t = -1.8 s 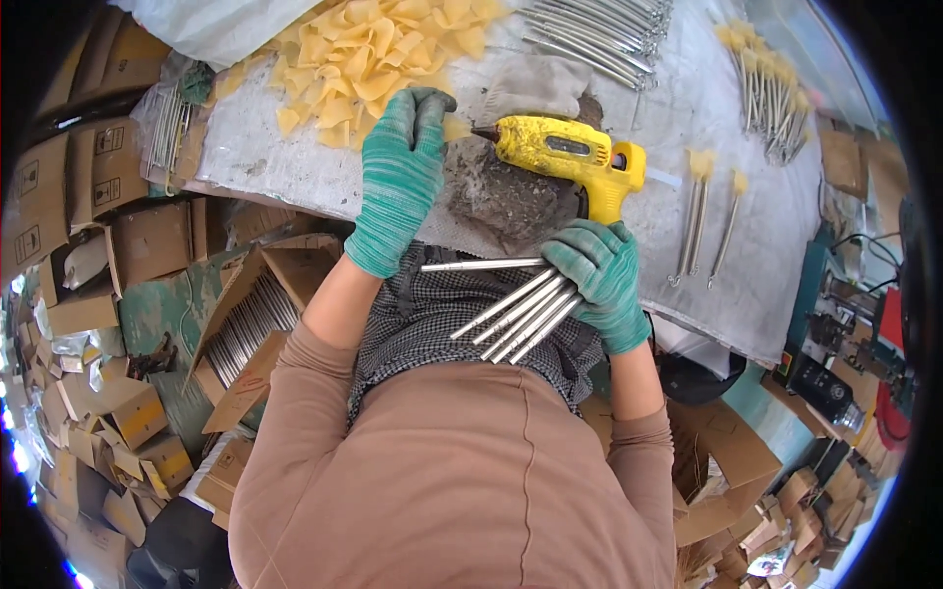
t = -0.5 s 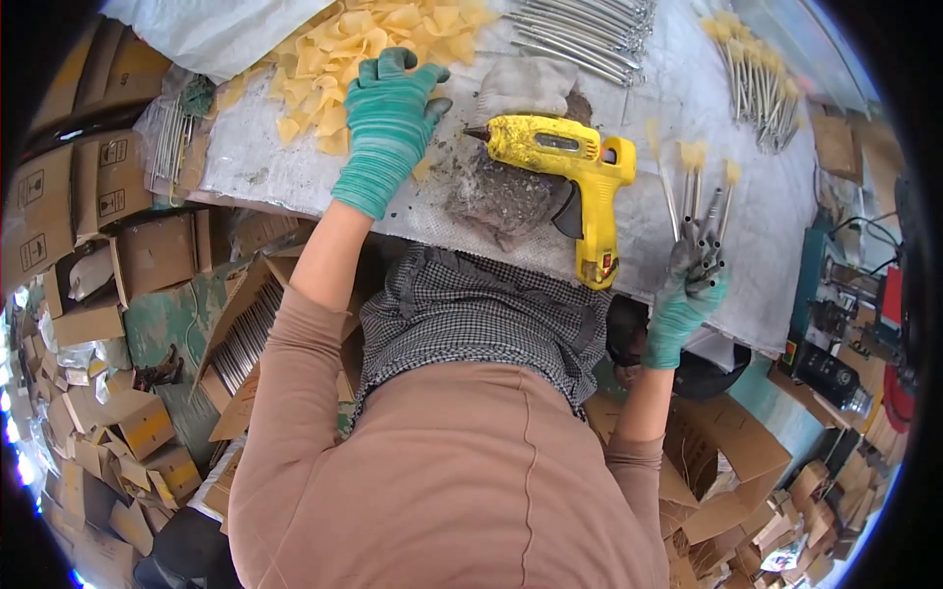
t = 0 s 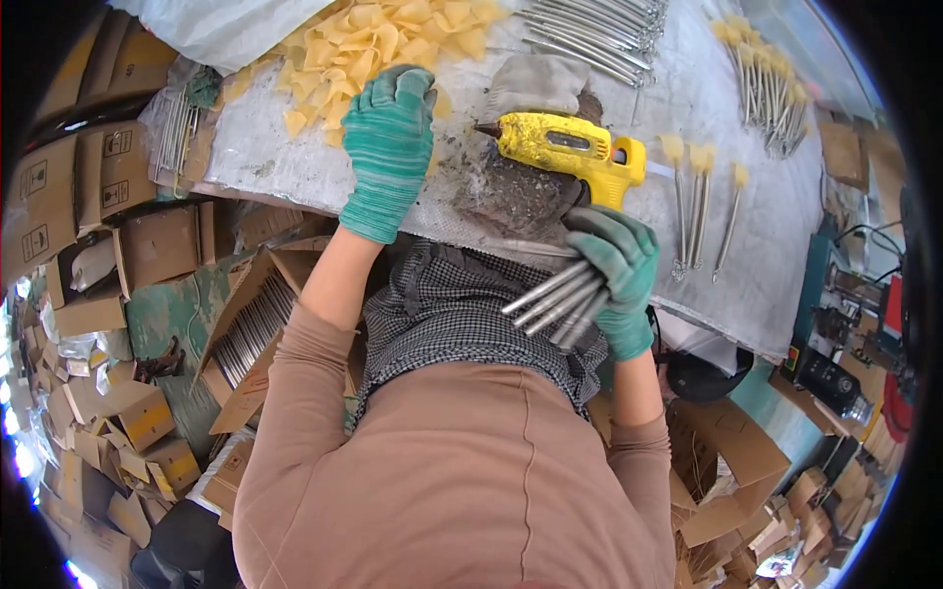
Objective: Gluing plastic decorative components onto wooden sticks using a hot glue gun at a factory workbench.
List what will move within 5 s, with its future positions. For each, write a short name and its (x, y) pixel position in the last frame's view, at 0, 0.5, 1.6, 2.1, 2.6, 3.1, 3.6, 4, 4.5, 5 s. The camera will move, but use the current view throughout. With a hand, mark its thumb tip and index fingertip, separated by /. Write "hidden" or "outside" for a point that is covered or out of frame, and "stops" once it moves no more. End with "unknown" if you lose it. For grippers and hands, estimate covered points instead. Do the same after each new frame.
bunch of silver rods: (563, 292) (533, 286) (536, 296) (545, 247) (564, 264) (677, 257) (530, 293) (529, 291) (534, 292) (529, 237)
yellow plastic petal: hidden hidden (452, 130) (465, 137) (501, 163) (673, 152) stops
yellow plastic petal: hidden hidden hidden hidden hidden (429, 112) (438, 120) (457, 126) (459, 127) (467, 137)
left hand: (432, 94)/(424, 71) (412, 94)/(403, 76) (436, 109)/(448, 112) (450, 115)/(460, 121) (468, 133)/(479, 116) (447, 158)/(423, 129) (429, 119)/(440, 112) (439, 110)/(454, 108) (442, 109)/(456, 106) (446, 118)/(462, 116)
right hand: (576, 255)/(586, 231) (549, 267)/(558, 243) (554, 272)/(557, 243) (568, 253)/(576, 194) (574, 265)/(584, 214) (663, 247)/(680, 228) (554, 269)/(555, 250) (552, 270)/(552, 243) (550, 273)/(552, 243) (567, 246)/(557, 183)

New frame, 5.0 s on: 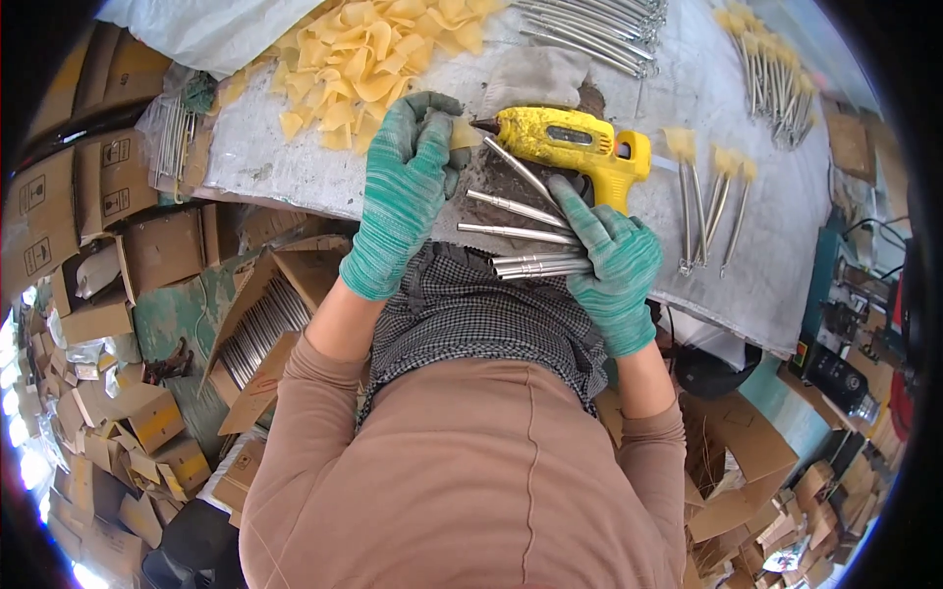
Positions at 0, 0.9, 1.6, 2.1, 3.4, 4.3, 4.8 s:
bunch of silver rods: (530, 236) (707, 244) (533, 291) (538, 297) (535, 257) (543, 287) (528, 285)
yellow plastic petal: (464, 134) (670, 138) (674, 135) (674, 135) hidden hidden hidden
yellow plastic petal: hidden hidden (405, 101) (455, 126) (490, 162) (678, 131) (678, 131)
yellow plastic petal: hidden hidden hidden hidden hidden (407, 90) (453, 120)
left hand: (442, 115)/(458, 112) (415, 96)/(407, 77) (418, 101)/(412, 90) (437, 113)/(449, 108) (472, 135)/(483, 128) (410, 106)/(399, 90) (430, 107)/(428, 97)
right hand: (570, 244)/(559, 179) (695, 237)/(713, 203) (553, 261)/(552, 233) (552, 267)/(553, 237) (575, 261)/(571, 214) (564, 249)/(571, 228) (557, 258)/(563, 240)

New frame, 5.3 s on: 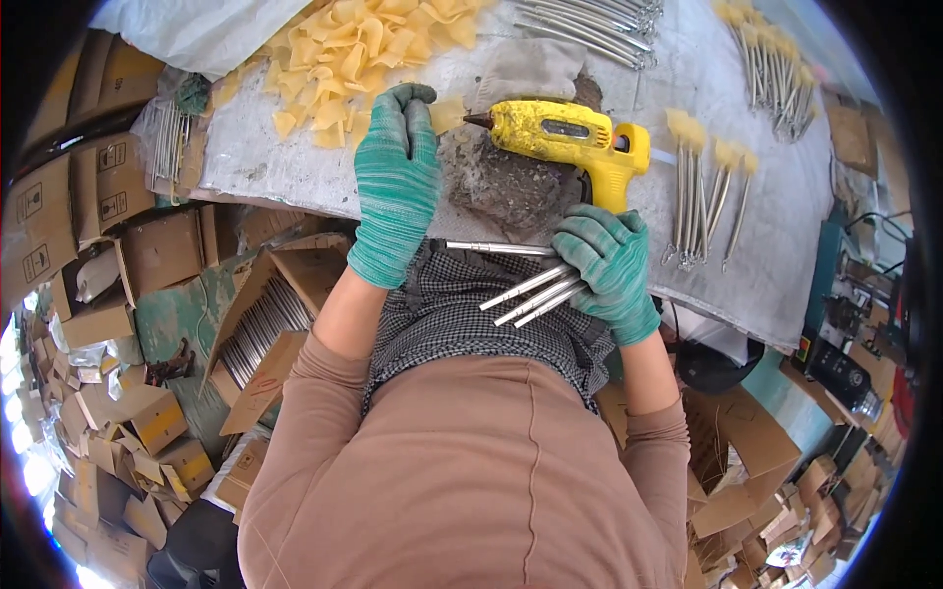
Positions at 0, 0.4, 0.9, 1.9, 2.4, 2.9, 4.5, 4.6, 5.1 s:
bunch of silver rods: (530, 284) (539, 220) (534, 237) (537, 282) (533, 282) (529, 220) (559, 257) (536, 264) (533, 274)
yellow plastic petal: (446, 113) (454, 124) (475, 152) (679, 138) (679, 138) (679, 138) hidden hidden hidden
yellow plastic petal: hidden hidden hidden (442, 114) (448, 113) (466, 129) (698, 159) stops
yellow plastic petal: hidden hidden hidden hidden hidden hidden (425, 130) (430, 129) (447, 123)
left hand: (420, 107)/(425, 99) (428, 112)/(432, 97) (456, 133)/(466, 101) (422, 98)/(440, 92) (428, 94)/(446, 91) (441, 105)/(456, 102) (402, 121)/(413, 116) (403, 119)/(418, 117) (428, 109)/(443, 114)
right hand: (551, 261)/(557, 243) (581, 244)/(579, 200) (565, 248)/(568, 210) (543, 260)/(560, 241) (545, 259)/(554, 237) (561, 219)/(566, 194) (580, 241)/(595, 217) (545, 257)/(560, 228) (541, 268)/(552, 239)

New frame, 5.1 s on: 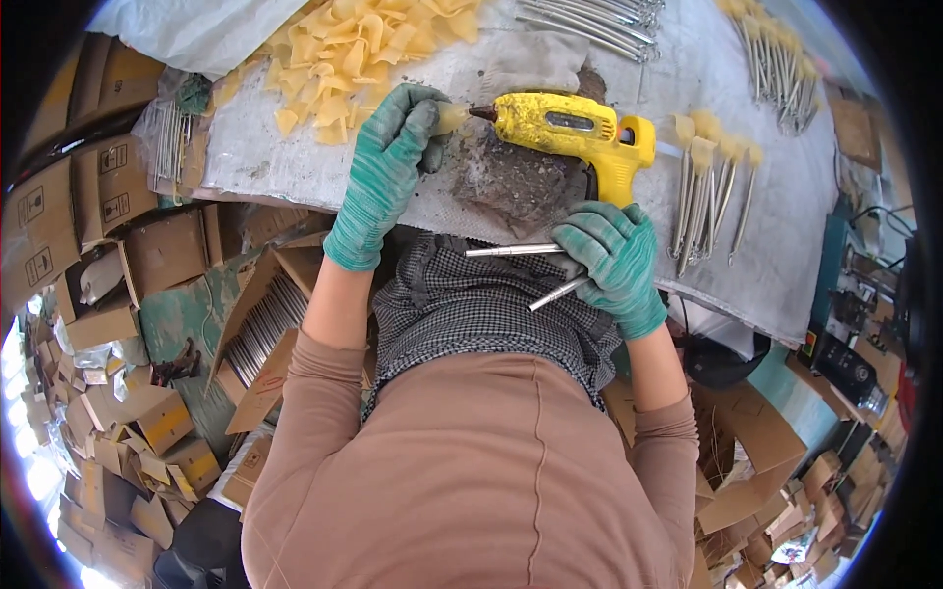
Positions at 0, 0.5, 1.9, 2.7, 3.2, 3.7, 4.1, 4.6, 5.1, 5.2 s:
bunch of silver rods: (539, 268) (554, 191) (653, 215) (532, 240) (532, 197) (537, 181) (694, 214) (743, 191) hidden hidden
bunch of yellow-tipped silver rods: (706, 196) (706, 196) (706, 196) (706, 196) (706, 196) (706, 196) (706, 196) (706, 196) (743, 189) (772, 200)
yellow plastic petal: (449, 118) (463, 124) hidden (692, 253) (692, 253) (692, 253) hidden hidden hidden hidden
yellow plastic petal: hidden hidden hidden (450, 108) (453, 111) (498, 147) (649, 167) (746, 147) hidden hidden
left hand: (431, 103)/(446, 108) (439, 106)/(459, 105) (393, 99)/(394, 81) (426, 94)/(432, 89) (425, 93)/(433, 88) (477, 116)/(487, 103) (464, 126)/(465, 79) (447, 139)/(458, 110) (381, 118)/(389, 96) (344, 122)/(346, 104)
right hand: (547, 262)/(558, 232) (571, 211)/(577, 186) (640, 218)/(653, 189) (547, 252)/(561, 225) (549, 223)/(559, 194) (552, 204)/(558, 185) (689, 226)/(690, 194) (724, 210)/(746, 199) (711, 190)/(745, 166) (745, 202)/(774, 183)

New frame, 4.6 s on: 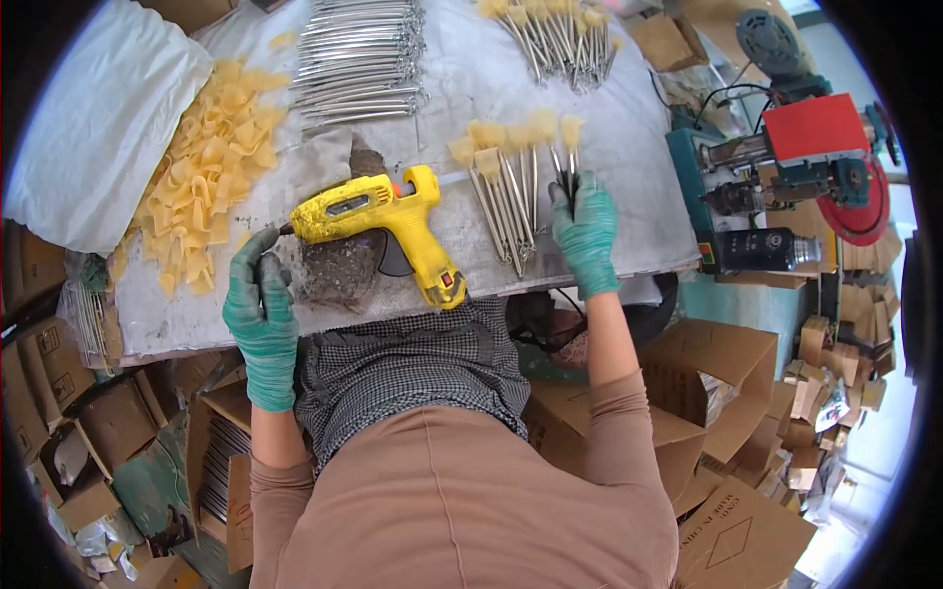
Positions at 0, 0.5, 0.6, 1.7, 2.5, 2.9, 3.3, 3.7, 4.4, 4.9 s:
bunch of silver rods: hidden hidden hidden (350, 115) (432, 315) (404, 351) (409, 344) (388, 300) (419, 329) (591, 191)
bunch of yellow-tipped silver rods: (510, 191) (548, 166) (588, 158) (578, 174) stops
yellow plastic petal: hidden (241, 249) (241, 249) hidden (265, 246) (264, 244) (260, 242) (263, 250) (299, 279) (517, 143)
left hand: (272, 262)/(272, 235) (226, 262)/(227, 241) (205, 274)/(202, 257) (254, 251)/(246, 238) (251, 238)/(268, 236) (249, 231)/(266, 228) (251, 232)/(264, 229) (258, 238)/(269, 233) (316, 261)/(317, 235) (205, 259)/(191, 245)
right hand: (549, 194)/(565, 172) (532, 183)/(553, 143) (572, 174)/(592, 140) (387, 126)/(384, 91) (416, 281)/(405, 253) (403, 315)/(386, 298) (404, 307)/(383, 282) (406, 292)/(387, 244) (426, 301)/(404, 270) (559, 211)/(565, 199)

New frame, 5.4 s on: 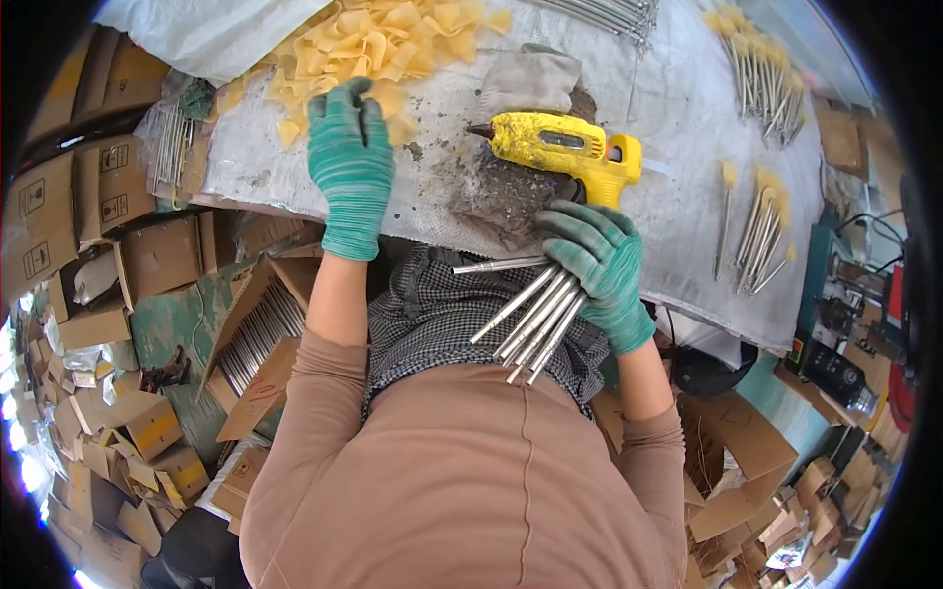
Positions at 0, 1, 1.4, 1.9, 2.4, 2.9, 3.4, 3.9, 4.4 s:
bunch of silver rods: (541, 312) (543, 313) (541, 311) (512, 246) (606, 266) (594, 301) (529, 310) stops
yellow plastic petal: (386, 97) (451, 128) (454, 121) (451, 131) (558, 131) (718, 161) stops
yellow plastic petal: hidden (359, 139) (359, 139) (359, 139) (385, 128) (410, 119) (439, 137) (452, 125) (449, 121)
left hand: (368, 100)/(366, 83) (430, 111)/(446, 105) (438, 97)/(451, 94) (434, 108)/(450, 108) (421, 131)/(419, 113) (419, 131)/(414, 121) (434, 116)/(443, 103) (431, 107)/(444, 99) (437, 96)/(456, 93)
right hand: (548, 269)/(556, 247) (548, 277)/(554, 251) (550, 274)/(552, 249) (545, 254)/(542, 186) (615, 249)/(622, 212) (603, 248)/(607, 226) (547, 272)/(544, 245) (551, 272)/(548, 251) (548, 270)/(542, 231)

